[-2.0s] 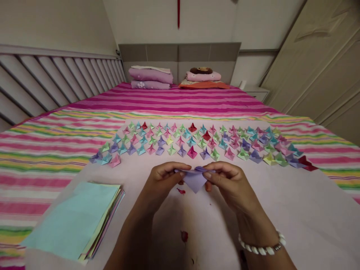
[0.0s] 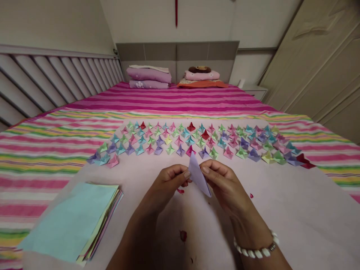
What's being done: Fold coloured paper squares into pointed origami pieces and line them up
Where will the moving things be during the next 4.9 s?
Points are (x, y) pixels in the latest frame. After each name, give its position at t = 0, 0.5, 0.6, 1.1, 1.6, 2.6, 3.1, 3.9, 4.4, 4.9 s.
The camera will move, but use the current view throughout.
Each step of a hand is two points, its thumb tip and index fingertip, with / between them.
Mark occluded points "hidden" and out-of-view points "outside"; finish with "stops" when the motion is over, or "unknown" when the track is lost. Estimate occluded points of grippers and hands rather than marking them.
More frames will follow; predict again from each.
purple folded origami paper: (197, 175) (195, 175) (195, 175) (195, 176) (200, 188) (197, 185) (198, 185) (197, 180) (199, 174) (201, 165)
left hand: (191, 172)/(193, 178) (189, 170)/(190, 178) (188, 170)/(189, 178) (188, 171)/(190, 179) (194, 181)/(194, 189) (191, 177)/(191, 184) (191, 177)/(191, 184) (193, 173)/(194, 177) (189, 169)/(187, 173) (198, 175)/(196, 168)
right hand: (200, 166)/(200, 172) (201, 174)/(197, 169) (200, 174)/(197, 170) (200, 172)/(196, 169) (201, 170)/(195, 169) (202, 184)/(196, 162) (203, 184)/(195, 161) (193, 174)/(191, 168) (202, 166)/(200, 165) (203, 166)/(197, 162)

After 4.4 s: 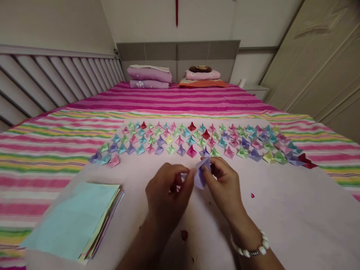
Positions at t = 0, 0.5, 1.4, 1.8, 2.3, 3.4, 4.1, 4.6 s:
purple folded origami paper: (200, 173) (202, 164) (194, 171) (194, 172) (196, 173) (193, 167) (191, 165) (188, 172)
left hand: (190, 169)/(188, 173) (199, 175)/(196, 167) (188, 175)/(195, 159) (192, 171)/(191, 164) (190, 175)/(194, 165) (186, 163)/(185, 158) (189, 163)/(188, 171) (188, 163)/(187, 174)
right hand: (203, 166)/(201, 165) (204, 166)/(197, 162) (202, 172)/(192, 162) (200, 170)/(193, 162) (202, 174)/(195, 163) (199, 168)/(201, 171) (188, 175)/(191, 183) (184, 181)/(191, 192)

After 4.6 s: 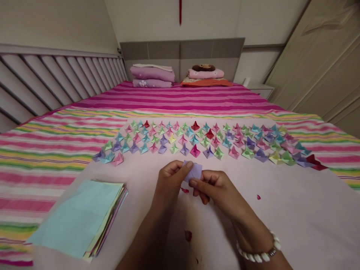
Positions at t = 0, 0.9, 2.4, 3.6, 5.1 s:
purple folded origami paper: (193, 172) (196, 167) (200, 174) (199, 171) (197, 166)
left hand: (193, 162)/(191, 174) (194, 166)/(194, 174) (200, 172)/(203, 175) (191, 171)/(199, 169) (190, 161)/(191, 175)
right hand: (188, 181)/(196, 192) (193, 177)/(196, 173) (198, 175)/(205, 174) (209, 173)/(207, 171) (204, 166)/(204, 174)

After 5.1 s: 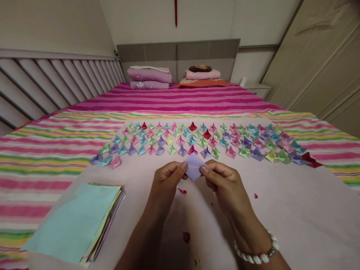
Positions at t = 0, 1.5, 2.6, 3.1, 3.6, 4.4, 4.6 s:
purple folded origami paper: (193, 167) (201, 166) (199, 172) (200, 179) (199, 175) stops
left hand: (187, 163)/(188, 176) (186, 164)/(190, 165) (196, 172)/(196, 172) (191, 175)/(198, 171) (197, 175)/(192, 173) (194, 172)/(196, 174) (193, 171)/(196, 176)
right hand: (201, 166)/(201, 174) (200, 170)/(202, 170) (197, 175)/(200, 174) (203, 176)/(205, 172) (201, 178)/(199, 161) (199, 175)/(202, 174) (198, 175)/(202, 174)

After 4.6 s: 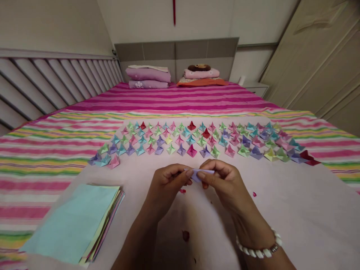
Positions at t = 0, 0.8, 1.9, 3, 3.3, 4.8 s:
left hand: (191, 170)/(195, 175) (192, 171)/(191, 178) (191, 168)/(196, 173) (204, 176)/(197, 166) (197, 171)/(194, 163) (191, 163)/(195, 163)
right hand: (197, 174)/(201, 173) (196, 173)/(196, 172) (202, 167)/(200, 171) (203, 172)/(198, 173) (200, 171)/(191, 170) (203, 171)/(191, 173)

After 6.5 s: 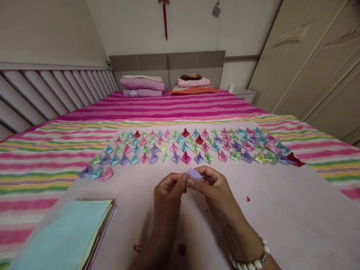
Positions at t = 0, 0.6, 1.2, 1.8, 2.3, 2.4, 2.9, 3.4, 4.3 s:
purple folded origami paper: (193, 175) (194, 178) (187, 181) (188, 185) (187, 188) (187, 187) (189, 186) (184, 182) (186, 178)
left hand: (185, 174)/(187, 181) (186, 185)/(193, 181) (187, 189)/(189, 186) (189, 185)/(183, 181) (186, 181)/(188, 182) (186, 179)/(187, 180) (187, 181)/(186, 186) (181, 173)/(179, 183) (185, 178)/(177, 192)
right hand: (186, 180)/(191, 176) (192, 183)/(189, 165) (189, 185)/(189, 184) (189, 184)/(193, 186) (188, 186)/(190, 171) (186, 187)/(188, 178) (182, 193)/(187, 199) (181, 188)/(187, 198) (184, 186)/(186, 188)

